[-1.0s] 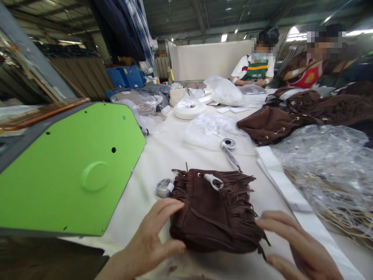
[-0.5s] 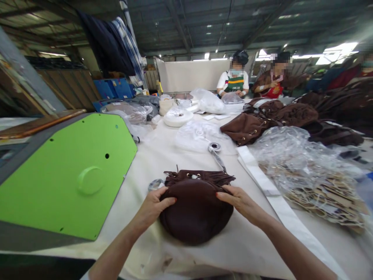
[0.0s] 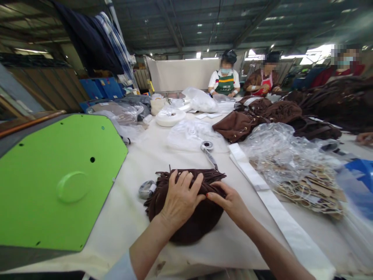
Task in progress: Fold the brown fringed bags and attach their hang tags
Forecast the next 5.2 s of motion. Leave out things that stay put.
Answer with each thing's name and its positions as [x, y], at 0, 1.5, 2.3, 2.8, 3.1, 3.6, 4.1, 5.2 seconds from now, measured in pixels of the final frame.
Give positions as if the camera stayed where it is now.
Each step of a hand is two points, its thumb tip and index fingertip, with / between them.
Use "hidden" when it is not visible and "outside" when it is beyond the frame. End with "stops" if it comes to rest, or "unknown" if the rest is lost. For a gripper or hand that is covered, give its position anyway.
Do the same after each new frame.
brown fringed bag: [189, 206] [180, 201] [180, 190] [183, 192] [185, 191] [189, 195] [192, 196] [192, 196]
left hand: [202, 195]/[200, 178] [198, 168]/[189, 174] [189, 221]/[195, 204] [153, 198]/[149, 187] [157, 194]/[156, 187] [168, 202]/[168, 190] [170, 205]/[171, 195] [165, 200]/[165, 197]
right hand: [209, 196]/[212, 189] [189, 226]/[196, 198] [207, 203]/[210, 198] [202, 201]/[204, 200] [209, 197]/[212, 197] [212, 201]/[212, 194] [214, 203]/[219, 200] [217, 205]/[212, 193]

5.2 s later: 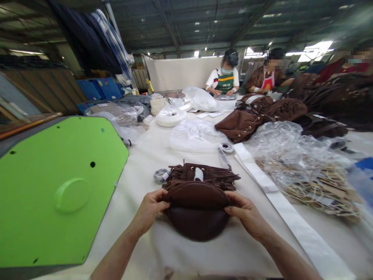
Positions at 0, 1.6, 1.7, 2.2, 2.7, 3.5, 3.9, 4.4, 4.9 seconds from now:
brown fringed bag: [199, 201] [195, 201] [196, 204] [198, 204] [192, 198] [194, 196] [192, 197] [194, 198] [197, 198]
left hand: [171, 205]/[170, 203] [170, 220]/[168, 218] [179, 225]/[167, 217] [177, 223]/[161, 208] [193, 245]/[195, 223] [164, 212]/[165, 213] [164, 209]/[164, 208] [160, 198]/[165, 201] unknown

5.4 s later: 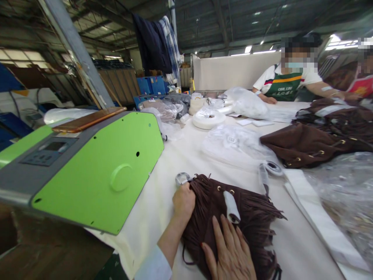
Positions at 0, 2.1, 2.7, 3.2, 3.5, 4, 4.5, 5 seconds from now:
brown fringed bag: [226, 224] [222, 224] [226, 225] [227, 226] [228, 229] [228, 228] [231, 231] [234, 233]
left hand: [189, 191]/[191, 194] [212, 237]/[220, 229] [212, 234]/[217, 224] [212, 234]/[218, 224] [214, 234]/[220, 225] [216, 235]/[221, 226] [218, 235]/[222, 226] [225, 240]/[225, 227]
right hand: [204, 245]/[214, 220] outside [262, 266]/[267, 274] [272, 276]/outside outside [267, 261]/[271, 264] [281, 278]/[282, 275] [287, 272]/[285, 278]

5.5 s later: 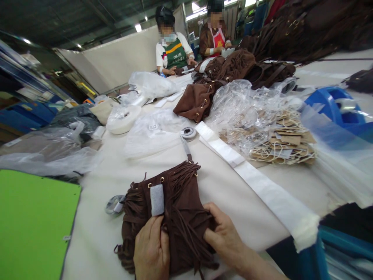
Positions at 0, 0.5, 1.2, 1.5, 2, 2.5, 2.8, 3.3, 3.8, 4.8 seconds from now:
brown fringed bag: [166, 219] [165, 219] [164, 217] [167, 219] [167, 223] [162, 228] [161, 225] [154, 222] [158, 226] [165, 228]
left hand: [163, 230]/[162, 218] [162, 229]/[162, 218] [160, 231]/[161, 218] [162, 230]/[163, 218] [166, 248]/[173, 230] [186, 254]/[190, 236] [185, 251]/[187, 237] [181, 247]/[184, 236] [171, 263]/[176, 244] outside/[107, 272]
right hand: [201, 231]/[199, 221] [202, 226]/[198, 219] [205, 219]/[204, 219] [199, 219]/[207, 225] [210, 220]/[209, 215] [177, 212]/[170, 187] [172, 196]/[168, 172] [186, 205]/[177, 188] [188, 229]/[185, 227] [183, 269]/[177, 255]

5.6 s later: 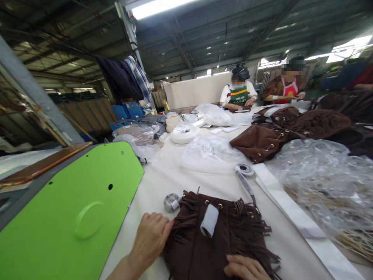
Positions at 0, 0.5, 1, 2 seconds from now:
brown fringed bag: [213, 237] [219, 233] [214, 213] [215, 214]
coiled strap in white wrap: [245, 170] [245, 170] [245, 170] [253, 165]
left hand: [173, 220]/[172, 226] [228, 190]/[226, 192] [232, 203]/[230, 210] [234, 205]/[230, 209]

